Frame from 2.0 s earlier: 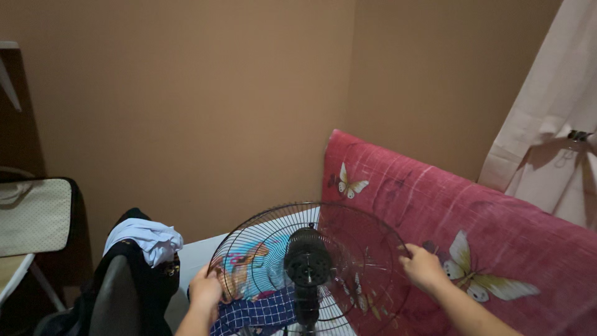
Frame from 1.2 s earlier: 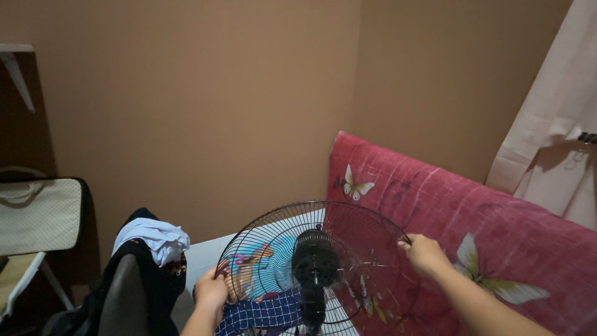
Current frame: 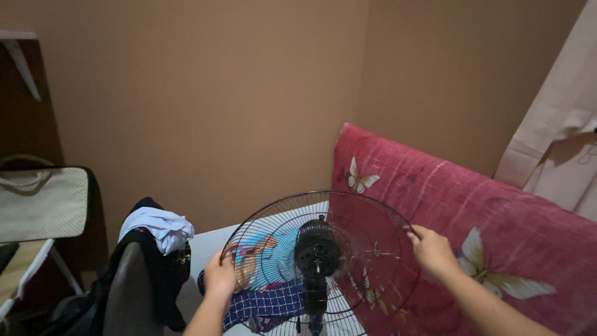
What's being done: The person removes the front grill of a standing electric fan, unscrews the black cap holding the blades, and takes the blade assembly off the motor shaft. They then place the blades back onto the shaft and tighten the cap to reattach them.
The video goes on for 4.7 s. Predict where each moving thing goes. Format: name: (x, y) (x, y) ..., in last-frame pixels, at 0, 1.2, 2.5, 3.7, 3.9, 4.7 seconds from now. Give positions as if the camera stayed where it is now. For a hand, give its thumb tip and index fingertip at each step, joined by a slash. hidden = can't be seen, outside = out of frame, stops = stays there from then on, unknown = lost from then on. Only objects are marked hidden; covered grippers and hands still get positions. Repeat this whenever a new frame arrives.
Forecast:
left hand: (229, 254)/(233, 249) (232, 276)/(227, 264) (228, 251)/(229, 253) (254, 219)/(249, 218) (255, 216)/(250, 214) (256, 210)/(251, 210)
right hand: (409, 232)/(410, 227) (394, 216)/(399, 219) (386, 209)/(392, 208) (408, 245)/(409, 243) (406, 245)/(409, 245) (402, 232)/(406, 237)

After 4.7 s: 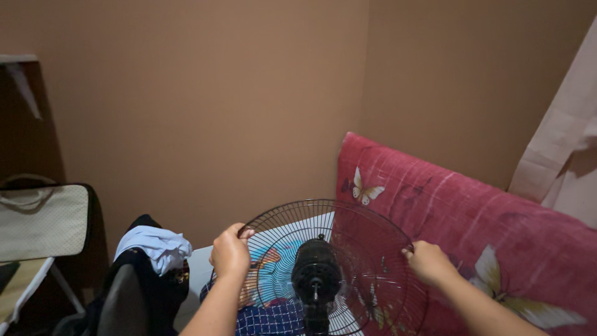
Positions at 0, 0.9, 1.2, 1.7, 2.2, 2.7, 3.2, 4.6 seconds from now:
black wire fan grill: (319, 277) (300, 284) (301, 280) (319, 279) (320, 279) (315, 278) stops
left hand: (251, 229)/(246, 228) (208, 321)/(179, 317) (203, 328)/(193, 318) (224, 312)/(228, 305) (224, 313)/(224, 305) (221, 315)/(222, 306) (217, 309)/(218, 298) (218, 303)/(223, 294)
right hand: (403, 250)/(409, 254) (394, 264)/(399, 267) (392, 287)/(402, 292) (410, 269)/(414, 267) (409, 259)/(411, 259) (396, 240)/(397, 238) (406, 258)/(405, 255) (391, 229)/(394, 231)

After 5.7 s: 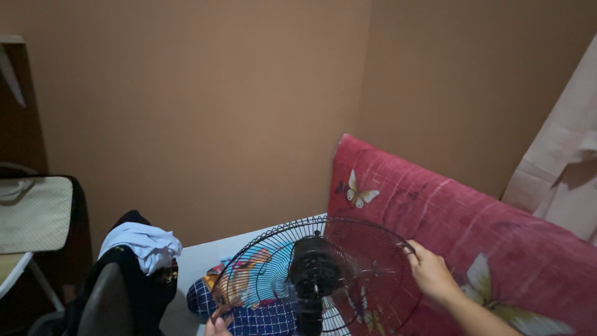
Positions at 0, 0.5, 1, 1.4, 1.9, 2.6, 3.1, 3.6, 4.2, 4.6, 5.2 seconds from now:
black wire fan grill: (315, 276) (315, 281) (299, 253) (246, 208) (235, 190) (249, 200) (251, 203) (256, 212) (317, 279) (320, 296) (319, 296)
black fan motor head: (313, 266) (313, 266) (313, 266) (313, 266) (304, 269) (301, 274) (306, 289) (321, 280) stops
left hand: (217, 308)/(219, 296) (220, 306)/(225, 314) (182, 279)/(201, 288) (124, 276)/(156, 279) (133, 274)/(165, 269) (152, 272)/(180, 270) (148, 279)/(177, 278) (142, 287)/(172, 286) (204, 289)/(215, 296) (217, 291)/(216, 291) (213, 285)/(210, 282)
right hand: (408, 250)/(403, 242) (405, 238)/(398, 232) (400, 189)/(401, 193) (371, 232)/(366, 233) (309, 273)/(325, 259) (310, 299)/(330, 266) (315, 313)/(336, 281) (348, 277)/(350, 264) (410, 246)/(401, 243) (408, 261)/(401, 258) (405, 262)/(398, 260)

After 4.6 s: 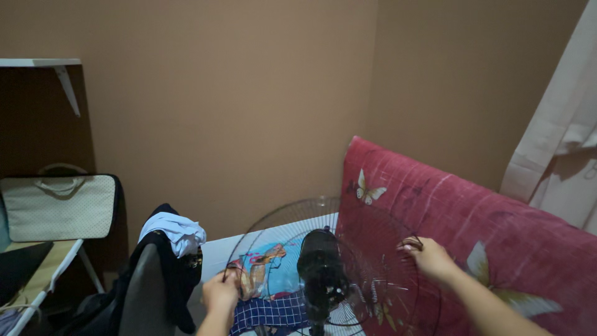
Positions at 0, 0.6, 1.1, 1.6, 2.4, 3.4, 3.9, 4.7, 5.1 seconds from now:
black wire fan grill: (326, 281) (326, 280) (325, 276) (330, 271) (334, 268) (335, 263) (333, 264) stops
left hand: (234, 276)/(233, 276) (231, 269)/(228, 267) (236, 273)/(233, 268) (243, 267)/(239, 265) (250, 263)/(248, 259) (256, 239)/(256, 235) (246, 262)/(241, 258) (249, 244)/(248, 239) (255, 263)/(232, 248)
right hand: (407, 250)/(401, 247) (405, 250)/(398, 249) (399, 245)/(396, 243) (403, 245)/(400, 240) (413, 246)/(412, 240) (417, 251)/(415, 248) (409, 235)/(398, 221) (411, 237)/(406, 229) (403, 229)/(399, 221)

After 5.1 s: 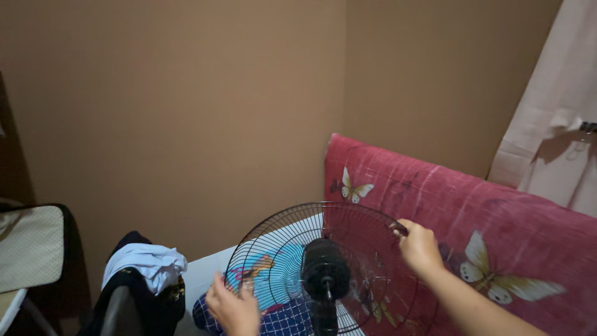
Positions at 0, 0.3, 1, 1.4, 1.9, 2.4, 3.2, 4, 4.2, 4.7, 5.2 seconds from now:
left hand: (243, 287)/(214, 273) (323, 287)/(308, 290) (322, 284)/(313, 286) (314, 290)/(313, 289) (310, 295)/(313, 297) (316, 312)/(309, 289) (319, 314)/(312, 287) (313, 302)/(311, 279) (310, 305)/(312, 279) (319, 301)/(315, 273) (315, 306)/(319, 273)
right hand: (402, 233)/(396, 225) (396, 231)/(392, 224) (394, 232)/(382, 220) (395, 233)/(386, 220) (399, 233)/(390, 223) (402, 242)/(393, 227) (390, 228)/(385, 221) (376, 222)/(370, 201) (390, 225)/(376, 210) (397, 260)/(393, 236) (408, 246)/(392, 237)

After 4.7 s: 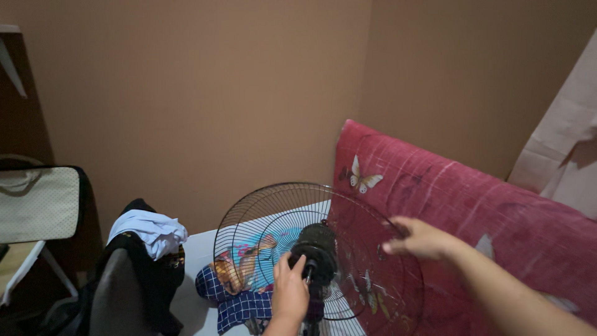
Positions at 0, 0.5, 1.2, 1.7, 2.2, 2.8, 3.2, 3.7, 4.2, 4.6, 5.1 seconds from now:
black wire fan grill: (313, 262) (316, 263) (313, 260) (312, 260) (315, 254) (313, 254) (301, 286) stops
left hand: (304, 283)/(303, 255) (300, 287)/(306, 256) (317, 274)/(307, 284) (318, 261)/(313, 280) (317, 261)/(310, 273) (304, 241)/(300, 247) (275, 213)/(274, 208) (269, 212)/(270, 201) (217, 193)/(214, 178) (112, 224)/(114, 234) outside
right hand: (385, 249)/(385, 225) (398, 236)/(383, 226) (393, 231)/(382, 222) (370, 229)/(368, 203) (375, 226)/(373, 212) (387, 228)/(390, 207) (403, 217)/(404, 198) (416, 219)/(413, 205) (384, 194)/(375, 183) (335, 191)/(327, 186) (196, 219)/(189, 203)

